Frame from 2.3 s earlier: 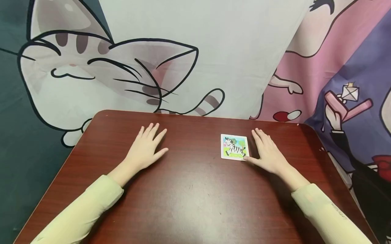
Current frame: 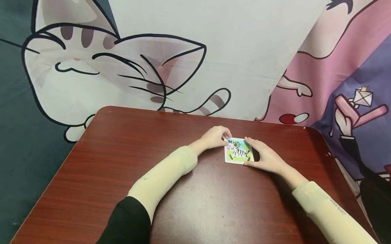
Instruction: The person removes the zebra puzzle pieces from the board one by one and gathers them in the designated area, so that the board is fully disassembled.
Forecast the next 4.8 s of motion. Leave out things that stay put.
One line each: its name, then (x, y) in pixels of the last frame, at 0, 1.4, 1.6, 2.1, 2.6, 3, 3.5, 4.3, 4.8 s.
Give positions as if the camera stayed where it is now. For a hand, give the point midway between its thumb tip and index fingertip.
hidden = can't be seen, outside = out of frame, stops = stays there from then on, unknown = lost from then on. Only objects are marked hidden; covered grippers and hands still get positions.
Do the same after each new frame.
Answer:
blue corner puzzle piece with zebra ears: (230, 142) (229, 141) (230, 142) (228, 142) (221, 144) (207, 142) (186, 138) (169, 137) (170, 137)
left hand: (229, 141) (232, 142) (232, 142) (229, 143) (222, 141) (207, 138) (186, 135) (168, 134) (169, 134)

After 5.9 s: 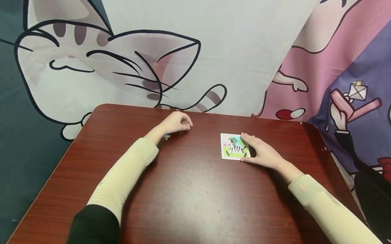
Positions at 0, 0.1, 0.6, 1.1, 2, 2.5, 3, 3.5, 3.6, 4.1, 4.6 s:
left hand: (189, 127) (193, 129) (210, 131) (223, 134) (230, 137) (231, 139) stops

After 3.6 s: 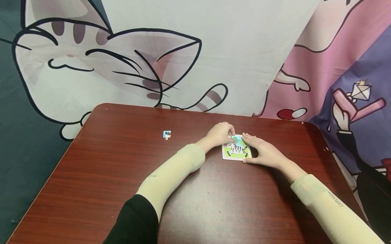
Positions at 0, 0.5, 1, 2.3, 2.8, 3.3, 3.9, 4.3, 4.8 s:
blue and dark green edge puzzle piece: (235, 140) (236, 140) (236, 140) (234, 139) (217, 134) (199, 133) (189, 135) stops
left hand: (233, 139) (234, 137) (235, 137) (233, 136) (216, 132) (197, 131) (187, 133) stops

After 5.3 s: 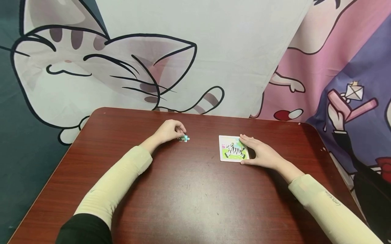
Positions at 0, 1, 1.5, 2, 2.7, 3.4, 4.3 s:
left hand: (184, 134) (215, 134) (229, 137) (236, 139) stops

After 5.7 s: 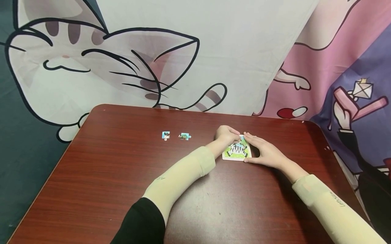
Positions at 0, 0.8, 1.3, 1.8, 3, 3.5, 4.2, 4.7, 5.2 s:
light blue and green corner puzzle piece: (243, 140) (233, 137) (216, 133) (204, 134) stops
left hand: (240, 138) (231, 135) (213, 130) (202, 131) (199, 132) (199, 132) (205, 128) (220, 133) (227, 139)

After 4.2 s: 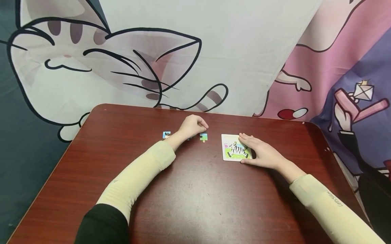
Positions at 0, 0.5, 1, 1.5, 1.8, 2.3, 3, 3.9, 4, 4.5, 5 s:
left hand: (206, 128) (221, 133) (228, 140) (230, 143) stops

